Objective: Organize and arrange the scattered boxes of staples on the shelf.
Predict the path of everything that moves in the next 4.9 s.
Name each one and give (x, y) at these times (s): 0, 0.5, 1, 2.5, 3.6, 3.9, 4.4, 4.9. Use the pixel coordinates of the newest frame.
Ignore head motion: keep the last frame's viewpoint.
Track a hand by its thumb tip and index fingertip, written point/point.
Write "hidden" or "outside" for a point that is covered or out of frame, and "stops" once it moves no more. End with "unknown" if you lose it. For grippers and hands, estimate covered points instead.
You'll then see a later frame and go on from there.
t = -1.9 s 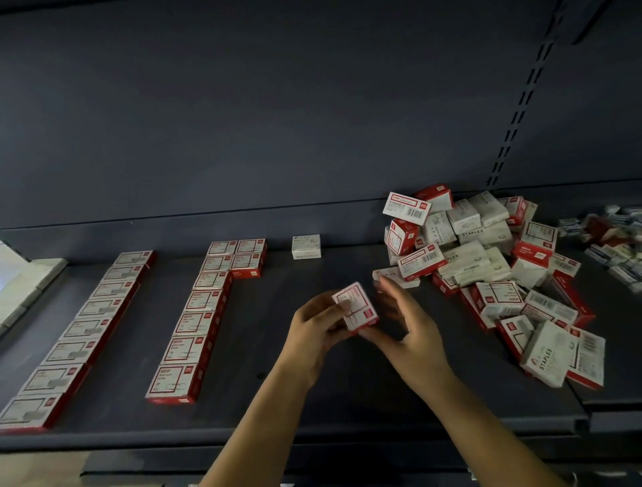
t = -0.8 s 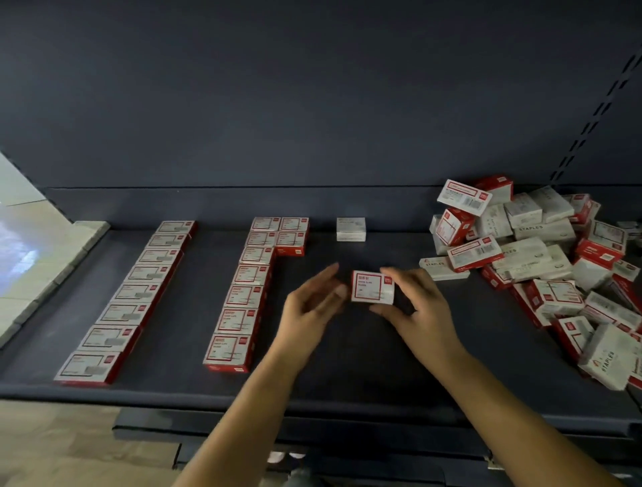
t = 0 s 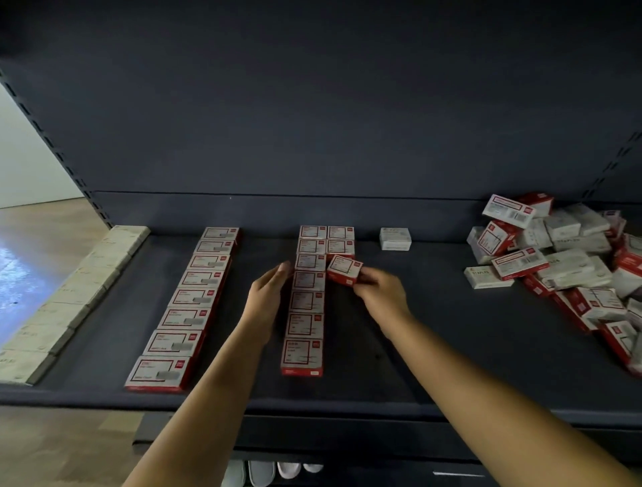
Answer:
long red and white staple box: (520, 263) (520, 263) (520, 263) (530, 262) (547, 269) (548, 271) (547, 274) (514, 298)
left hand: (290, 262)/(298, 264) (295, 267)/(302, 265) (376, 283)/(374, 251) (512, 268)/(490, 258) (542, 300)/(559, 280) (560, 302)/(553, 285) (535, 283)/(527, 277) (514, 281)/(510, 268)
right hand: (354, 283)/(347, 263) (342, 289)/(339, 259) (382, 299)/(386, 262) (534, 279)/(541, 239) (553, 289)/(540, 278) (561, 284)/(563, 274) (571, 270)/(560, 254) (552, 279)/(547, 261)

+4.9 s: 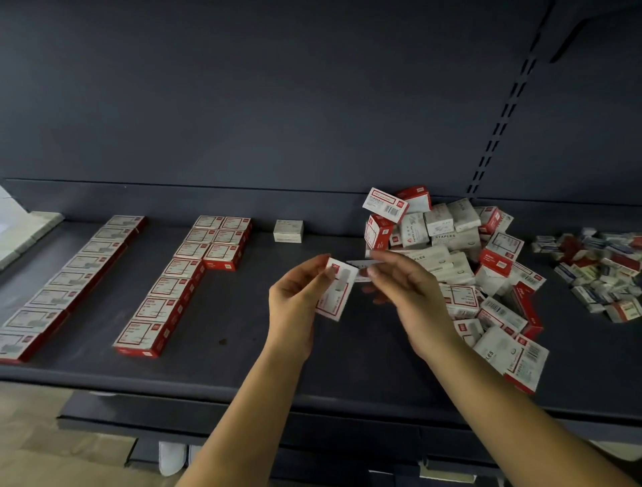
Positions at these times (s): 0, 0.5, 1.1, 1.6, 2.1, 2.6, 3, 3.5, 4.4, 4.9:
long red and white staple box: (336, 288) (219, 271) (90, 265) (148, 248) (159, 227) (150, 223) (156, 224) stops
left hand: (335, 271)/(333, 258) (212, 274)/(214, 257) (76, 264)/(80, 255) (90, 243)/(101, 234) (104, 227)/(116, 217) (107, 227)/(116, 220) (117, 239)/(122, 213) (206, 279)/(218, 242) (329, 299)/(328, 267) (327, 299)/(325, 268)
right hand: (368, 270)/(367, 252) (247, 269)/(247, 263) (111, 288)/(112, 249) (153, 254)/(157, 241) (165, 231)/(164, 225) (147, 238)/(154, 219) (134, 243)/(137, 215) (227, 279)/(235, 247) (376, 276)/(362, 243) (370, 278)/(358, 253)

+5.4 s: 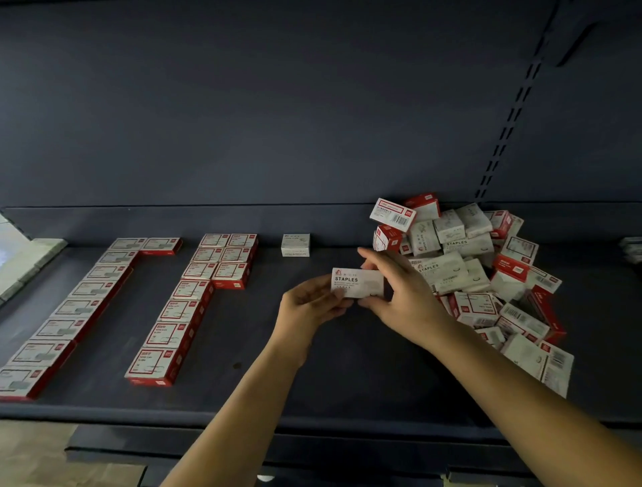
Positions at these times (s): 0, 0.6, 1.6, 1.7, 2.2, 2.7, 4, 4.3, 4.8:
white staple box: (357, 283) (319, 282) (78, 289) (76, 293) (93, 256) (98, 248) (73, 246) stops
left hand: (341, 290)/(344, 278) (293, 288)/(295, 267) (39, 305)/(43, 269) (40, 318)/(40, 279) (68, 258)/(81, 239) (65, 245)/(79, 244) (220, 300)/(229, 285) (292, 296)/(294, 277) (342, 276)/(343, 255)
right hand: (360, 298)/(359, 248) (325, 305)/(334, 265) (48, 307)/(70, 275) (51, 312)/(64, 278) (46, 278)/(49, 250) (55, 279)/(59, 255) (252, 310)/(261, 292) (325, 294)/(329, 277) (397, 217)/(407, 199)

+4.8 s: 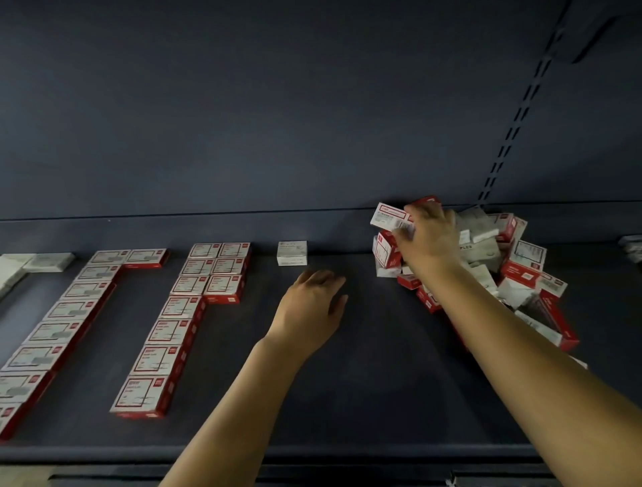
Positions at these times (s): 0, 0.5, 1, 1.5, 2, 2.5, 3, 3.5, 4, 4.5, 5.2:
long red and white staple box: (393, 219) (393, 224) (355, 283) (333, 286) (339, 282) (321, 278) (325, 307) (263, 293) (164, 278) (147, 273) (135, 271)
left hand: (345, 289)/(344, 266) (347, 300)/(346, 278) (338, 291)/(340, 277) (335, 308)/(335, 300) (317, 295)/(307, 274) (304, 284)/(308, 276) (314, 277)/(330, 281) (243, 290)/(243, 280) (113, 268)/(115, 262) (72, 278)/(86, 268) (73, 280)/(82, 262)
right hand: (400, 223)/(409, 204) (406, 228)/(404, 222) (368, 271)/(374, 266) (323, 313)/(318, 298) (359, 294)/(347, 279) (341, 291)/(328, 278) (332, 281)/(325, 270) (275, 291)/(287, 270) (141, 300)/(151, 258) (131, 277)/(139, 259) (117, 274)/(134, 253)

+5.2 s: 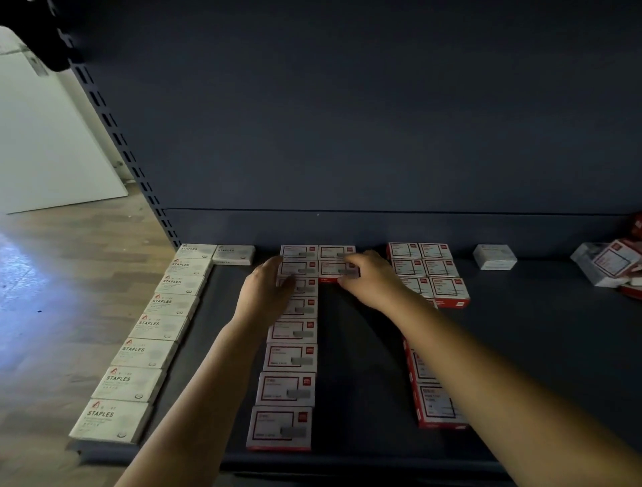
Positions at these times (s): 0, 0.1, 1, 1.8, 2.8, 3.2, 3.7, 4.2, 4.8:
white staple box: outside outside outside outside outside (634, 338) (412, 350) (228, 307) (225, 279)
left hand: (293, 277)/(289, 258) (311, 275)/(302, 244) (606, 320)/(582, 295) outside/(632, 320) outside (606, 363)/(623, 321) (390, 361)/(399, 331) (217, 323)/(229, 307) (223, 279)/(235, 272)
right hand: (337, 272)/(340, 250) (346, 273)/(346, 247) (584, 321)/(572, 289) outside outside (609, 361)/(630, 292) (406, 373)/(396, 314) (284, 333)/(282, 303) (224, 318)/(244, 296)

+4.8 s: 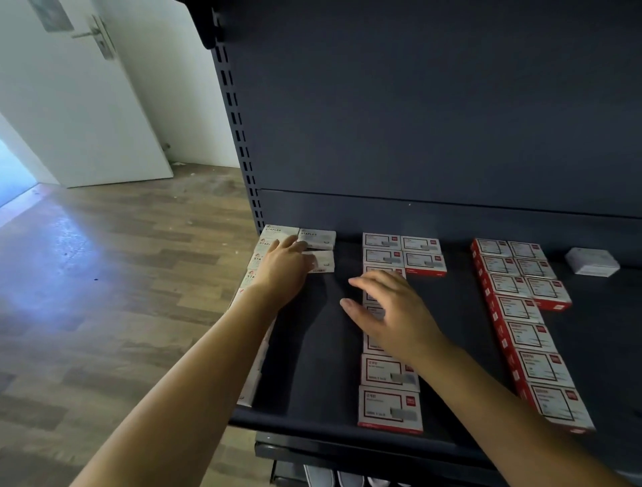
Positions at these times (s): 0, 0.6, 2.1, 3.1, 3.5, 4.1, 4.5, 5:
white staple box: (315, 261) (316, 254) (485, 277) stops
left hand: (310, 262)/(318, 256) (298, 253)/(312, 253) outside outside outside outside outside outside
right hand: (343, 297)/(346, 278) (360, 307)/(356, 280) outside outside outside outside outside outside

